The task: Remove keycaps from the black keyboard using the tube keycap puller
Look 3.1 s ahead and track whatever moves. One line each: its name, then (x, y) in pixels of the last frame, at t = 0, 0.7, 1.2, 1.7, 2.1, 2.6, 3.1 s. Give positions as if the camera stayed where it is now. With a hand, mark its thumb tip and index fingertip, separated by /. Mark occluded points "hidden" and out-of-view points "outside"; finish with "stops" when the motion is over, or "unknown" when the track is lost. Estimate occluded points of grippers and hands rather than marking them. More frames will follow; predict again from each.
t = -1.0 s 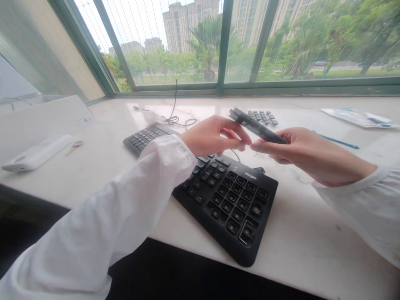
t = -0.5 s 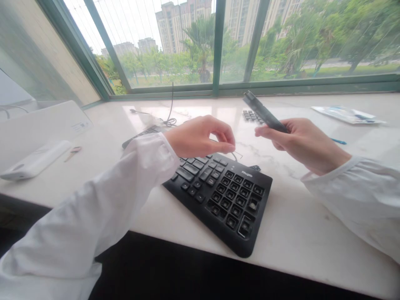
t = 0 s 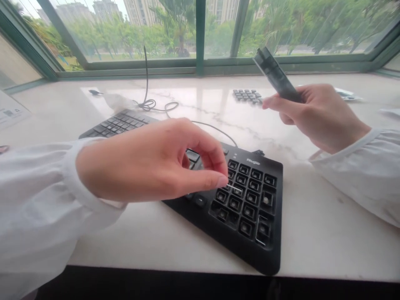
black tube keycap puller: (279, 79) (274, 81) (271, 82) stops
thin metal stabilizer wire: (234, 187) (233, 215) (230, 210) (229, 211) (229, 210) (225, 206) (225, 206)
left hand: (225, 183)/(219, 189) (219, 204)/(216, 216) (218, 205)/(215, 214) (221, 203)/(216, 213) (225, 206)/(218, 215) (219, 191)/(214, 189) (213, 199)/(216, 196)
right hand: (262, 102)/(269, 115) (258, 106)/(272, 120) (258, 106)/(279, 119) (258, 105)/(263, 116) (260, 107)/(277, 121) (257, 108)/(265, 119) (258, 108)/(265, 118)

